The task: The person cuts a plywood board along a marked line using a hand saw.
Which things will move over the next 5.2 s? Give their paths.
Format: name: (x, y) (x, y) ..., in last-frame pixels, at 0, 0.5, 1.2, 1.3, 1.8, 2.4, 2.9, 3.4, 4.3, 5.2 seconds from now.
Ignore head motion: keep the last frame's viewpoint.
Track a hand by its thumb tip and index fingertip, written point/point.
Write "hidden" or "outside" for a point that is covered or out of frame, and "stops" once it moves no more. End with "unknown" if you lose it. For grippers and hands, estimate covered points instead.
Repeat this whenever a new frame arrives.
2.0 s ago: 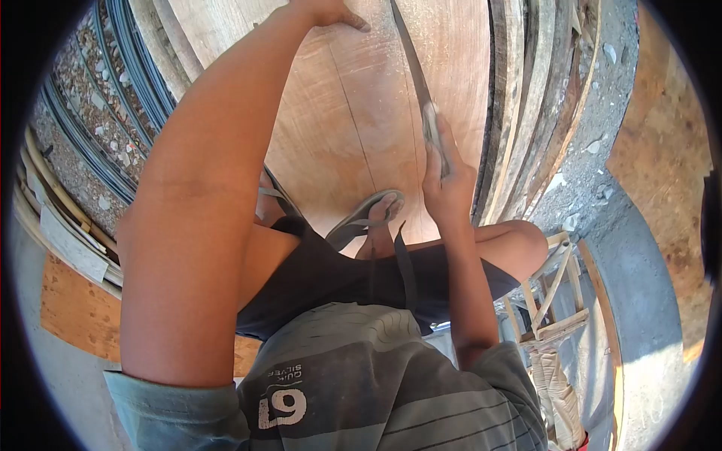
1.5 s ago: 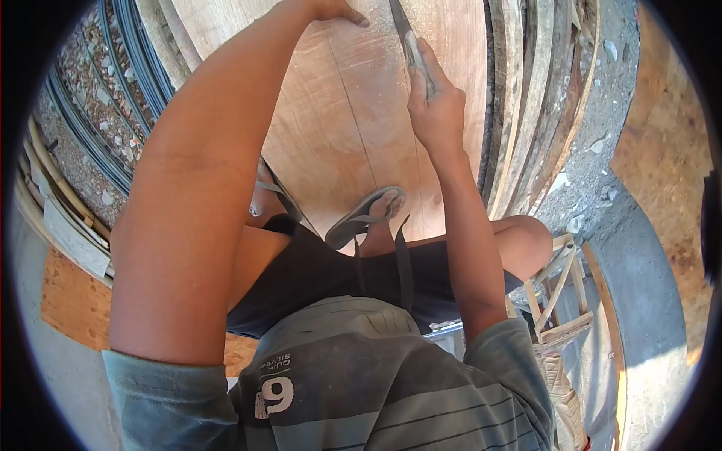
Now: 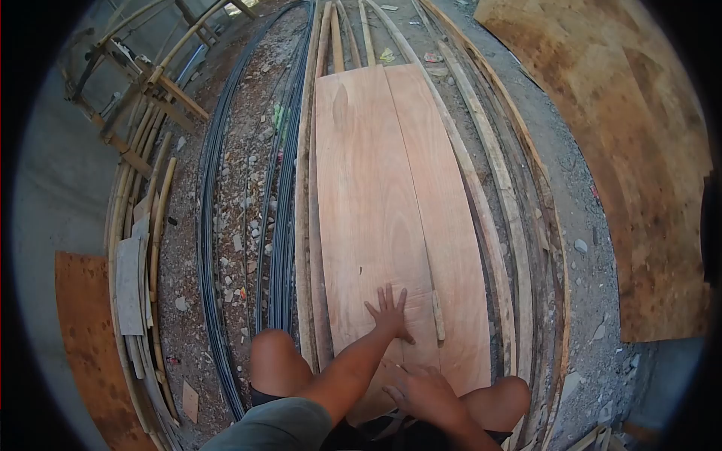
hand saw with wooden handle: (435, 298) (435, 298) (435, 298) (435, 298) (435, 298) (435, 298) (435, 298) (435, 298) (435, 298) (451, 333)
right hand: (388, 390)/(388, 360) outside outside outside outside outside outside outside (456, 349)/(473, 333) (461, 366)/(462, 349)

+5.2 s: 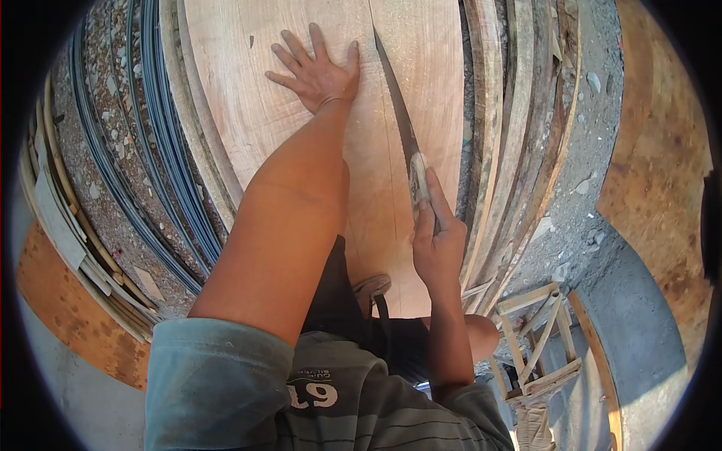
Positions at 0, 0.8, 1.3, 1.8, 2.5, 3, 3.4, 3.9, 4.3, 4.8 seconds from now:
hand saw with wooden handle: (410, 138) (397, 95) (406, 154) (404, 168) (397, 119) (403, 156) (402, 174) (402, 168) (387, 87) (386, 86)
right hand: (426, 206)/(430, 174) (408, 144)/(412, 113) (416, 220)/(424, 186) (409, 230)/(418, 197) (404, 169)/(409, 137) (410, 215)/(416, 184) (408, 237)/(416, 207) (406, 226)/(412, 196) (393, 133)/(395, 106) (392, 136)/(397, 108)

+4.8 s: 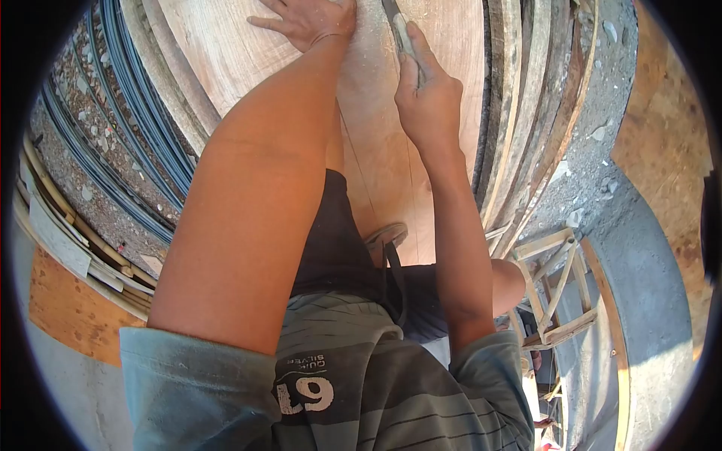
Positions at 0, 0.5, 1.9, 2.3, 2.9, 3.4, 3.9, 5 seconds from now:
hand saw with wooden handle: (394, 16) (394, 16) (427, 121) (425, 137) (427, 150) (423, 146) (425, 160) (426, 159)
right hand: (409, 69)/(412, 37) (407, 69)/(411, 40) (441, 186)/(447, 152) (438, 198)/(445, 166) (439, 215)/(448, 184) (433, 207)/(441, 175) (438, 219)/(445, 190) (434, 216)/(442, 188)

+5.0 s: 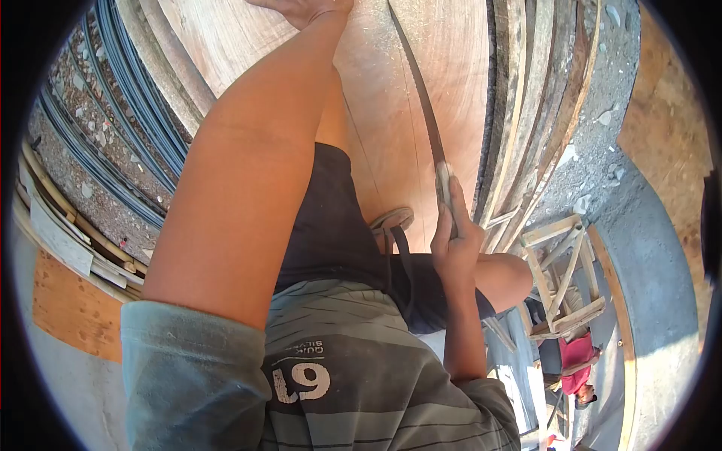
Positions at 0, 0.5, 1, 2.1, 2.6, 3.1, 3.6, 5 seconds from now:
hand saw with wooden handle: (433, 133) (432, 138) (433, 143) (431, 146) (437, 162) (430, 153) (402, 53) (410, 51)
left hand: outside outside outside outside outside outside outside (222, 209)/(185, 167)
right hand: (444, 193)/(452, 164) (441, 195)/(449, 166) (443, 202)/(451, 174) (444, 212)/(453, 186) (447, 223)/(456, 196) (445, 219)/(452, 191) (413, 126)/(436, 87) (364, 305)/(378, 281)

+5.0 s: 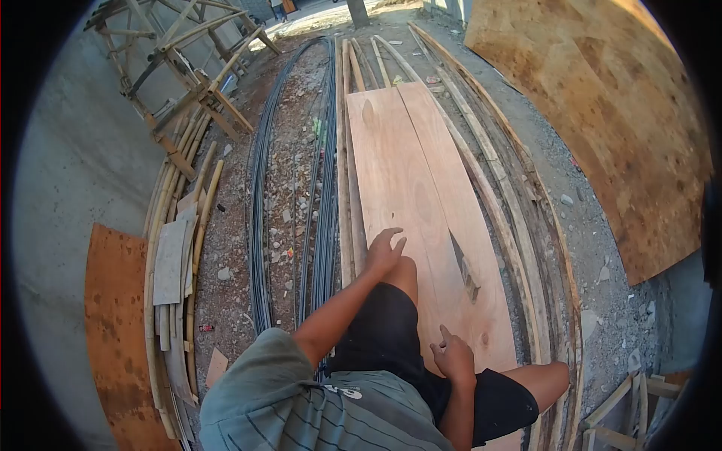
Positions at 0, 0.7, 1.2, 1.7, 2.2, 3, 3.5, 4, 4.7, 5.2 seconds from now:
left hand: (404, 240)/(399, 229) (439, 330)/(438, 285) (452, 324)/(438, 282) (454, 329)/(441, 284) (455, 334)/(449, 311) (457, 329)/(442, 285) (454, 327)/(438, 284) (453, 328)/(439, 284) (460, 282)/(430, 261) (460, 283)/(430, 261)
right hand: (433, 347)/(445, 326) (388, 364)/(401, 355) (396, 382)/(400, 381) (385, 363)/(403, 353) (387, 373)/(405, 362) (402, 382)/(424, 375) (402, 372)/(418, 361) (424, 395)/(434, 380) (425, 385)/(436, 372) (434, 377)/(442, 366)

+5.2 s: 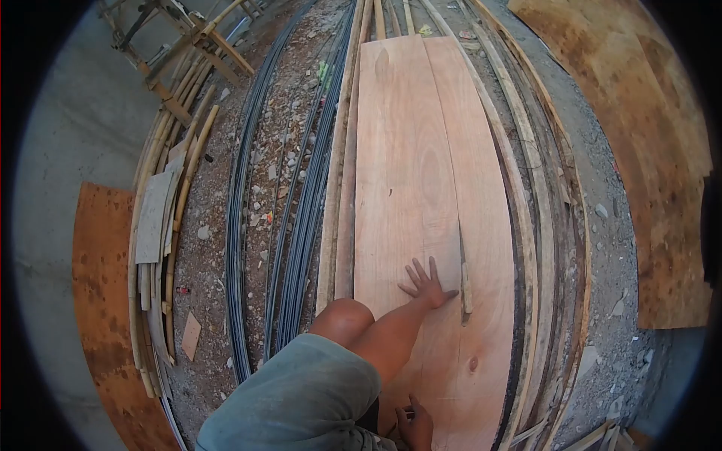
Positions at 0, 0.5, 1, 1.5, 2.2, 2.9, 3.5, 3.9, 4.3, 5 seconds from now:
hand saw with wooden handle: (465, 271) (465, 271) (465, 263) (465, 264) (471, 326) (471, 321) (472, 319) (470, 331) (466, 268) (471, 338)
left hand: (459, 295)/(428, 258) (457, 299)/(427, 258) (456, 298)/(427, 258) (443, 264)/(425, 244) unknown
right hand: (398, 409)/(411, 395) (461, 305)/(480, 289) (466, 281)/(472, 267) (464, 289)/(470, 273) (468, 354)/(475, 335) (468, 345)/(474, 326) (469, 344)/(474, 326) (467, 357)/(473, 338) (465, 294)/(470, 280) (468, 366)/(474, 348)

